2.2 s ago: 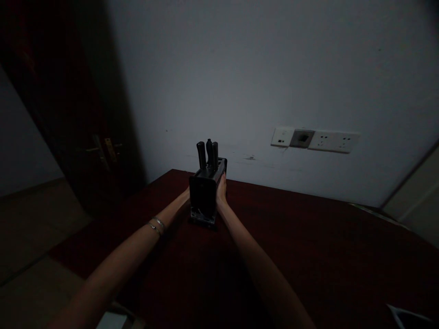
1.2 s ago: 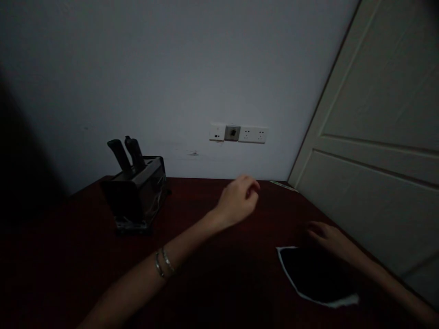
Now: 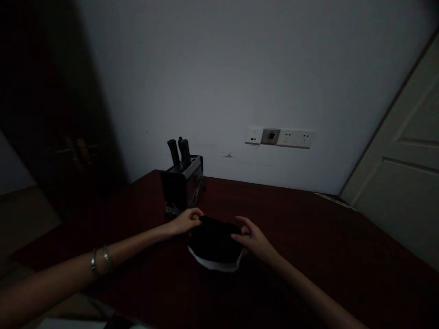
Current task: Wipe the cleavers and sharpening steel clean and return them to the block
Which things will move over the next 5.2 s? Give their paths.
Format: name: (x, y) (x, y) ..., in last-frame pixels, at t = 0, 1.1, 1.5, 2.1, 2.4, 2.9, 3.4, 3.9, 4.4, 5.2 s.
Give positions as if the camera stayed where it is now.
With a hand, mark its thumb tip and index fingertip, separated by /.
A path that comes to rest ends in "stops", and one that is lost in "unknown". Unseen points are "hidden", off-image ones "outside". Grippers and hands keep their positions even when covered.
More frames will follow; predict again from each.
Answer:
black and white cloth: (216, 244) (160, 246) stops
left hand: (202, 223)/(203, 218) (239, 219)/(240, 215) (244, 209)/(242, 204) (243, 210)/(241, 204) (243, 210)/(241, 205) (243, 210)/(241, 205) (243, 211)/(241, 206) (216, 160)/(224, 158) (165, 151)/(168, 146) (176, 159)/(179, 155)
right hand: (232, 234)/(235, 218) (265, 218)/(261, 212) (268, 219)/(266, 213) stops

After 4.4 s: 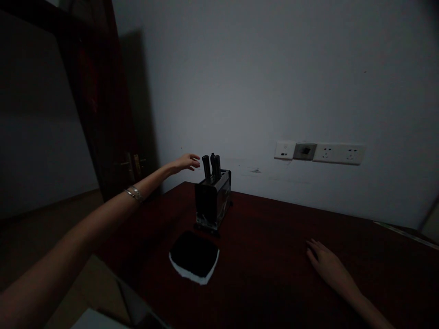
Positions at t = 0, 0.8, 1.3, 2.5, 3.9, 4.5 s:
steel cleaver with black handle: (206, 168) (206, 168) (207, 166) (202, 156) (210, 124) (282, 185)
left hand: (199, 165)/(202, 160) (209, 173)/(211, 169) (209, 173)/(212, 169) (205, 145)/(206, 143) (210, 90)/(214, 91) (289, 173)/(291, 164)
right hand: (307, 250)/(306, 242) (308, 250)/(307, 242) (307, 250)/(305, 242) (307, 251)/(305, 243) (331, 217)/(323, 220) (315, 179)/(301, 191)

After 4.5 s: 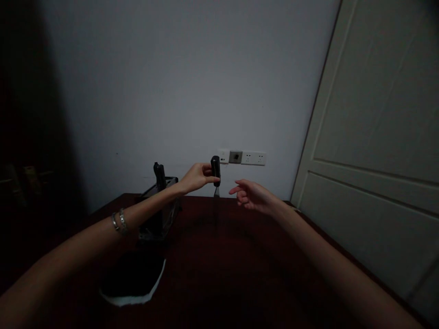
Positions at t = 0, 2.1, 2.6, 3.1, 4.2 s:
black and white cloth: (134, 278) (134, 278) (134, 278) (142, 267) (222, 214)
steel cleaver with black handle: (216, 190) hidden (229, 215) (224, 226) (231, 234)
left hand: (220, 181)/(221, 174) (218, 240)/(230, 229) (159, 265)/(174, 260) (140, 277)/(147, 271) (223, 218)/(229, 221)

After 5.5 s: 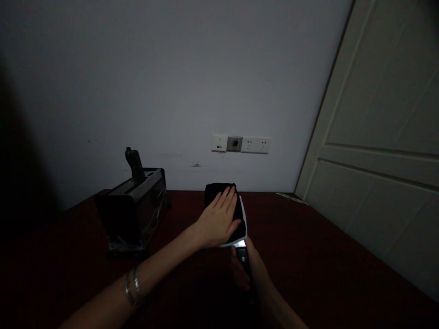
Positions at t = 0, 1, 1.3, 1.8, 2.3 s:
black and white cloth: (225, 214) (230, 217) (217, 161) (227, 206) (234, 216)
steel cleaver with black handle: (237, 243) (235, 242) (227, 232) (232, 238) (233, 231)
left hand: (238, 217)/(236, 193) (232, 205)/(238, 202) (219, 171)/(222, 166) (235, 209)/(236, 203) (241, 226)/(243, 199)

